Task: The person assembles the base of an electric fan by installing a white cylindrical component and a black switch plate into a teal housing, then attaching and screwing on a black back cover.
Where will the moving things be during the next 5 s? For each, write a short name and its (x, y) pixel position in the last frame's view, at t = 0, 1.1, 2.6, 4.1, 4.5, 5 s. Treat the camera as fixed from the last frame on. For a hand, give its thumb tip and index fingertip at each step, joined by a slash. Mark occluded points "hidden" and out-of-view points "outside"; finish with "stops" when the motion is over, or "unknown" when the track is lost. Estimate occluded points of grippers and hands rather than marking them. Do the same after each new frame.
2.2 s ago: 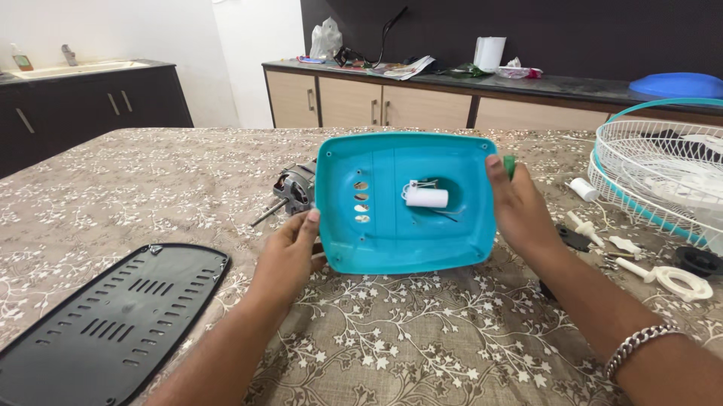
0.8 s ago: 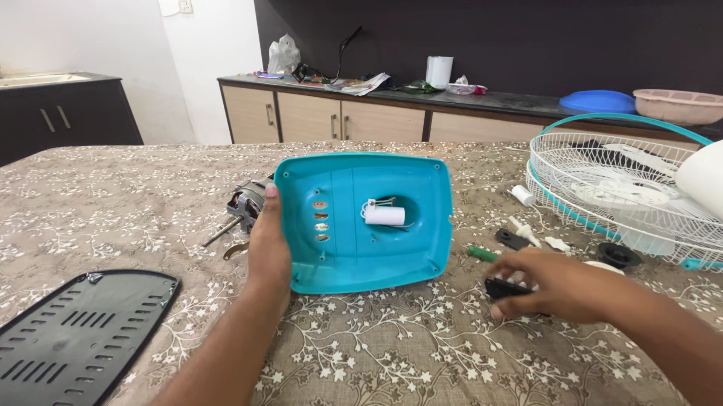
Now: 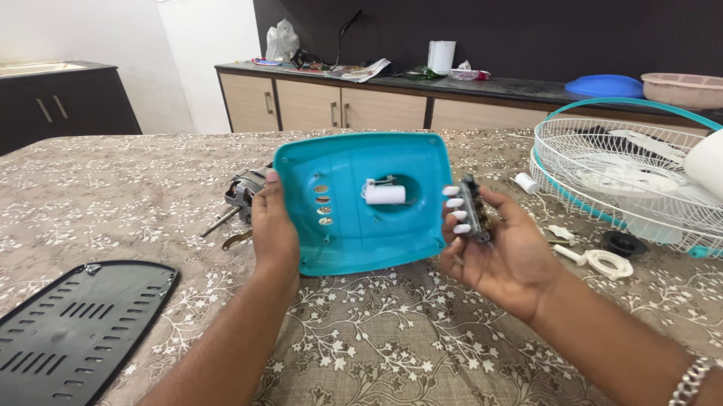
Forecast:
black switch plate with white buttons: (472, 210) (382, 229) (387, 259) (338, 214) (333, 211) (330, 212)
left hand: (269, 176)/(285, 190) (348, 221)/(357, 224) (356, 223)/(351, 213) (321, 222)/(316, 204) (337, 238)/(320, 202) (278, 207)/(291, 201)
right hand: (481, 187)/(451, 201) (427, 228)/(417, 222) (386, 269)/(389, 245) (333, 222)/(346, 187) (328, 225)/(352, 193) (344, 238)/(361, 230)

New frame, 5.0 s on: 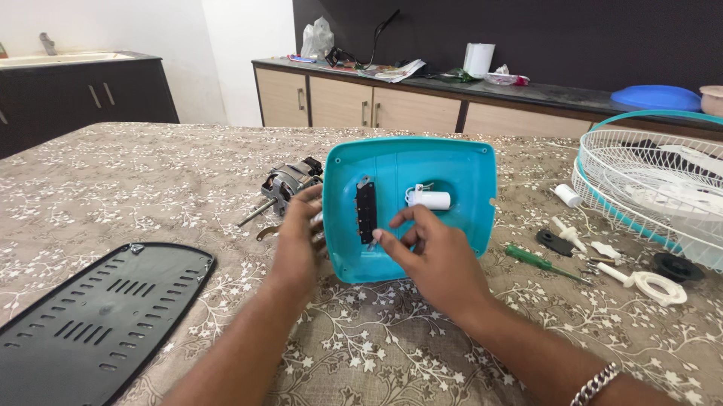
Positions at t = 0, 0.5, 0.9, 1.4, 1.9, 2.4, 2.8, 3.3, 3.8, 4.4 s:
small metal screw: hidden hidden hidden hidden hidden hidden hidden (203, 274) (362, 249) (403, 236)
left hand: (314, 202)/(325, 197) (201, 262)/(197, 253) (208, 274)/(202, 264) (204, 274)/(201, 269) (342, 252)/(346, 235) (199, 281)/(206, 254) (198, 284)/(199, 276) (196, 280)/(195, 273) (350, 261)/(352, 248) (391, 247)/(397, 235)
right hand: (379, 237)/(396, 230) (382, 252)/(395, 258) (375, 257)/(390, 264) (376, 263)/(389, 268) (398, 247)/(359, 261) (387, 262)/(397, 274) (393, 265)/(424, 283) (414, 277)/(431, 274) (394, 254)/(382, 239) (416, 232)/(398, 243)

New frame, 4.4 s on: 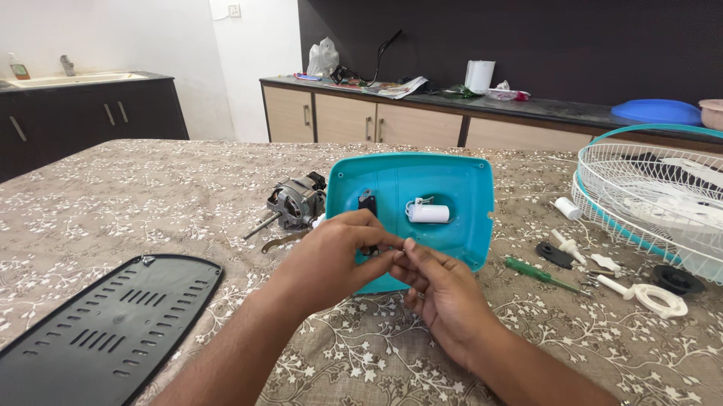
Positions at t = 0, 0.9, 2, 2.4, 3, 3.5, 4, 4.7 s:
left hand: (391, 260)/(397, 248) (372, 222)/(364, 212) (361, 234)/(358, 217) (365, 231)/(363, 218) (364, 232)/(359, 218) (359, 209)/(330, 170) (366, 206)/(356, 191) (369, 208)/(356, 191)
right hand: (416, 245)/(399, 257) (373, 264)/(392, 272) (381, 249)/(410, 256) (380, 250)/(412, 257) (382, 254)/(410, 258) (377, 256)/(407, 261) (377, 256)/(404, 264) (375, 258)/(380, 259)

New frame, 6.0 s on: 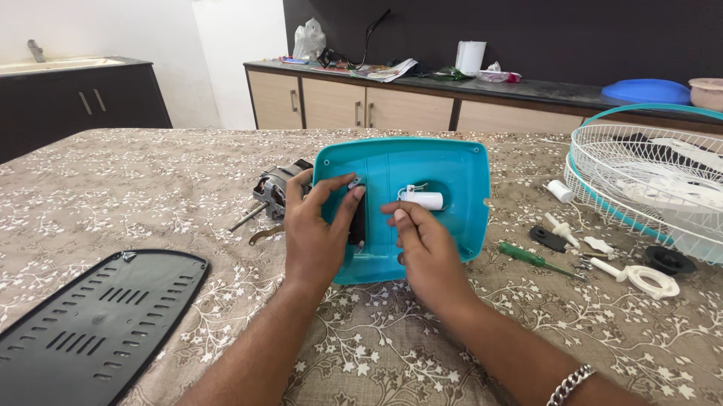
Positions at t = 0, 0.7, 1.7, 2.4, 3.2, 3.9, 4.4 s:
small metal screw: (398, 206) (374, 185) (355, 181) stops
right hand: (401, 217)/(385, 219) (380, 191)/(374, 181) (361, 180)/(358, 180) (358, 186)/(361, 177) (362, 195)/(363, 182) (358, 186)/(371, 185) (354, 185)/(376, 187)

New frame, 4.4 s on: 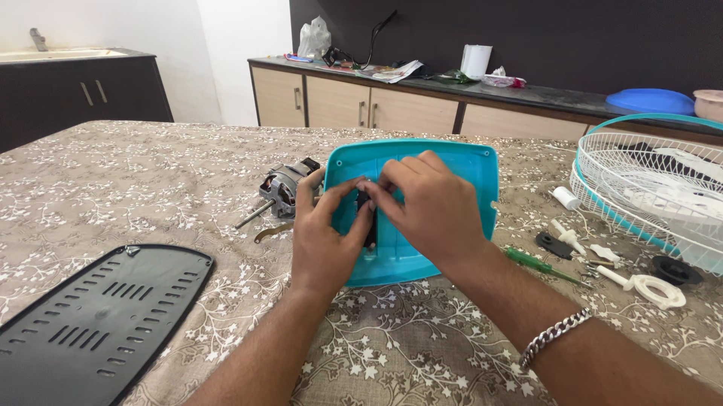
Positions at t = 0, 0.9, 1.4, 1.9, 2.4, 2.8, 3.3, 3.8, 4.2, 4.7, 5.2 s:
green screwdriver: (543, 266) (539, 261) (466, 145) (387, 170) (399, 184) (396, 194) (387, 199) hidden hidden hidden hidden
left hand: (370, 205)/(358, 179) (371, 197)/(360, 174) (375, 187)/(363, 173) (373, 190)/(364, 172) (374, 192)/(362, 180) (371, 193)/(361, 178) (368, 194)/(358, 174) (364, 195)/(354, 186) (364, 208)/(357, 176) (364, 197)/(352, 181) (368, 199)/(353, 180)
right hand: (365, 186)/(388, 189) (536, 271)/(537, 257) (460, 157)/(465, 146) (380, 187)/(384, 160) (390, 191)/(404, 174) (388, 199)/(404, 183) (374, 203)/(400, 189) (377, 210)/(358, 183) (367, 221)/(349, 201) (375, 221)/(356, 196) (368, 212)/(350, 186)

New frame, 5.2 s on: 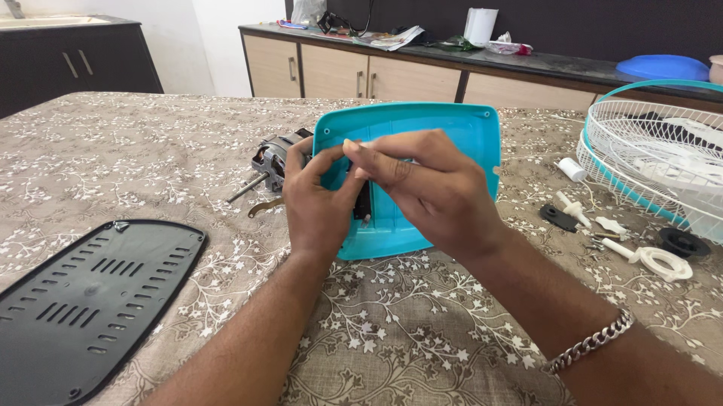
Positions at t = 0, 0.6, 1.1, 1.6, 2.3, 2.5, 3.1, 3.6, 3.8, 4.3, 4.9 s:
teal fan base housing: (406, 179) (406, 179) (405, 178) (406, 178) (414, 178) (414, 177) (412, 172) (417, 173) stops
black switch plate with white buttons: (363, 192) (359, 189) (361, 190) (361, 195) (363, 205) (364, 208) (373, 174) stops
green screwdriver: hidden hidden hidden hidden (345, 197) (348, 179) (466, 183) (469, 246) (463, 248) (450, 197) (402, 198)
left hand: (366, 166)/(350, 146) (364, 168)/(348, 145) (363, 162)/(349, 145) (362, 165)/(346, 146) (352, 171)/(361, 142) (361, 175)/(356, 142) (367, 186)/(349, 139) (372, 192)/(349, 162) (383, 234)/(350, 151) (378, 224)/(348, 162) (376, 221)/(357, 189)
right hand: (366, 178)/(346, 147) (370, 180)/(352, 145) (377, 177)/(348, 150) (369, 183)/(337, 155) (344, 195)/(322, 173) (350, 177)/(342, 157) (440, 205)/(444, 204) (451, 273)/(458, 265) (442, 265)/(452, 260) (422, 208)/(419, 205) (385, 204)/(388, 201)

